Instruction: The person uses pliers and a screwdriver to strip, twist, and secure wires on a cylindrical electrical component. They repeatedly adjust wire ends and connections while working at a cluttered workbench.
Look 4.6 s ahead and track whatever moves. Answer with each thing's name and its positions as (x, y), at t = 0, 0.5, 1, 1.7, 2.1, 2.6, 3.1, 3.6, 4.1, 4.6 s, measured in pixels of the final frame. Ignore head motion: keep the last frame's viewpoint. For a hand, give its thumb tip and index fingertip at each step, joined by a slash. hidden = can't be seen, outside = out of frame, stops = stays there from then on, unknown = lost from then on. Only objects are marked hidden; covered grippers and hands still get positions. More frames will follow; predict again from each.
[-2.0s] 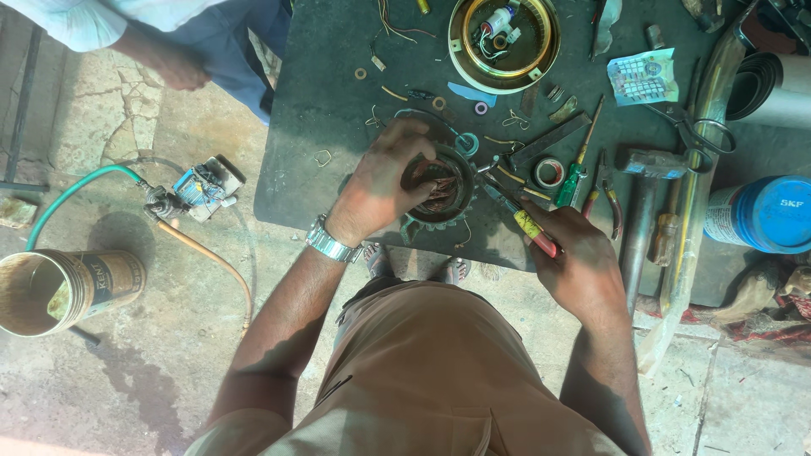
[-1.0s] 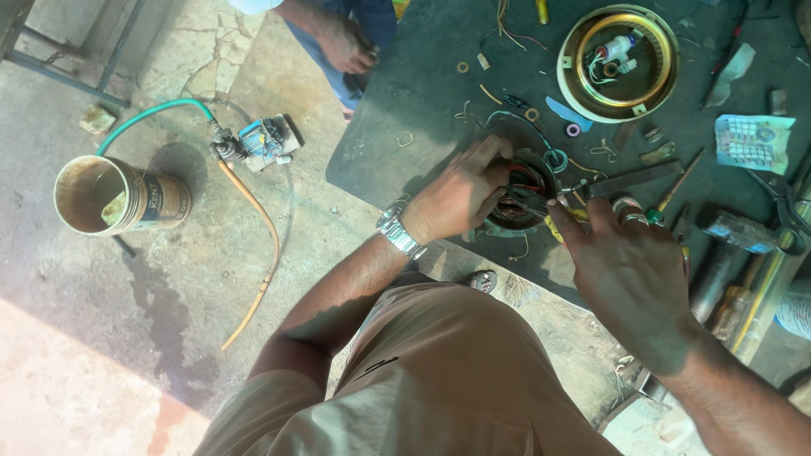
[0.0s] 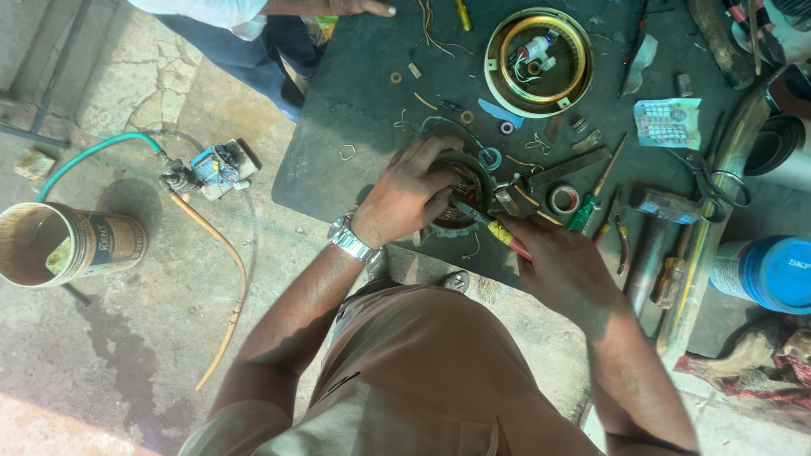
yellow and red handled pliers: (494, 229) (504, 251) (517, 245) (490, 203) (507, 232) (484, 249) (478, 247) (467, 247) (458, 249) (458, 249)
left hand: (445, 198)/(454, 183) (447, 193)/(459, 184) (452, 187)/(458, 183) (440, 192)/(446, 169) (440, 195)/(461, 175) (447, 197)/(452, 190) (448, 207)/(449, 194) (442, 216)/(451, 205) (441, 210)/(445, 205) (443, 214)/(444, 206)
right hand: (520, 254)/(497, 214) (510, 267)/(497, 259) (510, 270)/(513, 234) (524, 224)/(509, 203) (529, 259)/(509, 235) (499, 276)/(486, 258) (489, 257)/(483, 237) (467, 260)/(465, 253) (433, 282)/(442, 276) (429, 274)/(443, 278)

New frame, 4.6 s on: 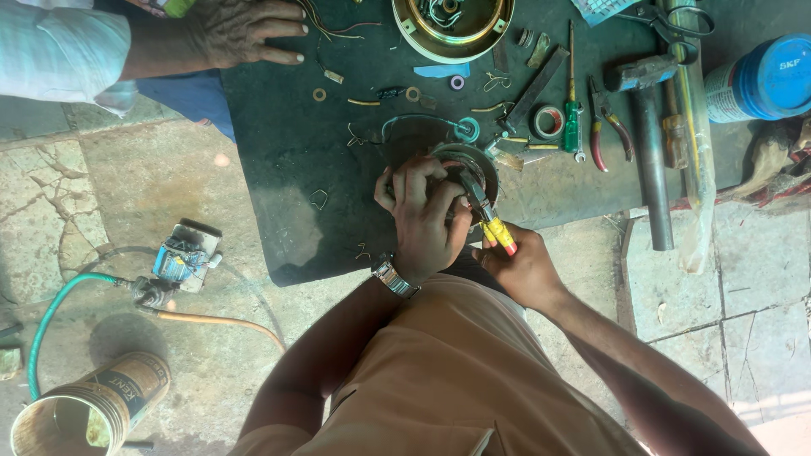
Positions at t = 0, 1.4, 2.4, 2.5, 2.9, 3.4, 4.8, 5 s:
yellow and red handled pliers: (489, 220) (488, 228) (485, 231) (485, 231) (486, 230) (482, 228) (550, 170) (545, 167)
cylindrical motor housing with copper windings: (459, 181) (464, 186) (463, 185) (462, 186) (463, 185) (462, 183) (481, 174) (481, 174)
left hand: (467, 203)/(463, 196) (469, 207)/(461, 205) (464, 207)/(460, 205) (464, 207)/(459, 204) (465, 206)/(459, 205) (463, 204)/(458, 203) (485, 189)/(482, 170) (488, 176)/(484, 157)
right hand: (475, 258)/(490, 255) (477, 254)/(481, 254) (489, 244)/(487, 268) (486, 247)/(484, 270) (483, 246)/(494, 266) (473, 254)/(478, 261) (551, 182)/(549, 167) (546, 179)/(542, 175)

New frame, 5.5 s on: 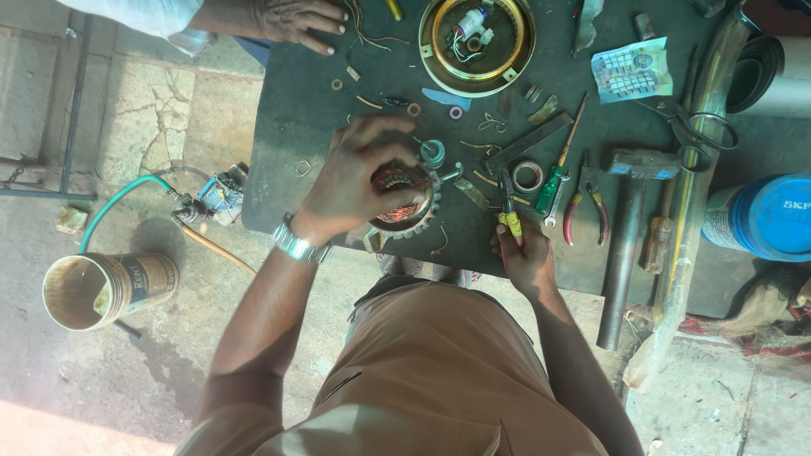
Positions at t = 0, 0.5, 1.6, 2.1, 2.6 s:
yellow and red handled pliers: (511, 217) (510, 214) (518, 222) (521, 233) (438, 272)
left hand: (419, 207)/(409, 171) (407, 219)/(399, 205) (403, 218)/(391, 208) (388, 198)/(384, 192) (385, 209)/(387, 214)
right hand: (501, 226)/(501, 215) (502, 222)/(498, 216) (509, 228)/(503, 228) (508, 236)/(503, 237) (437, 294)/(430, 288)

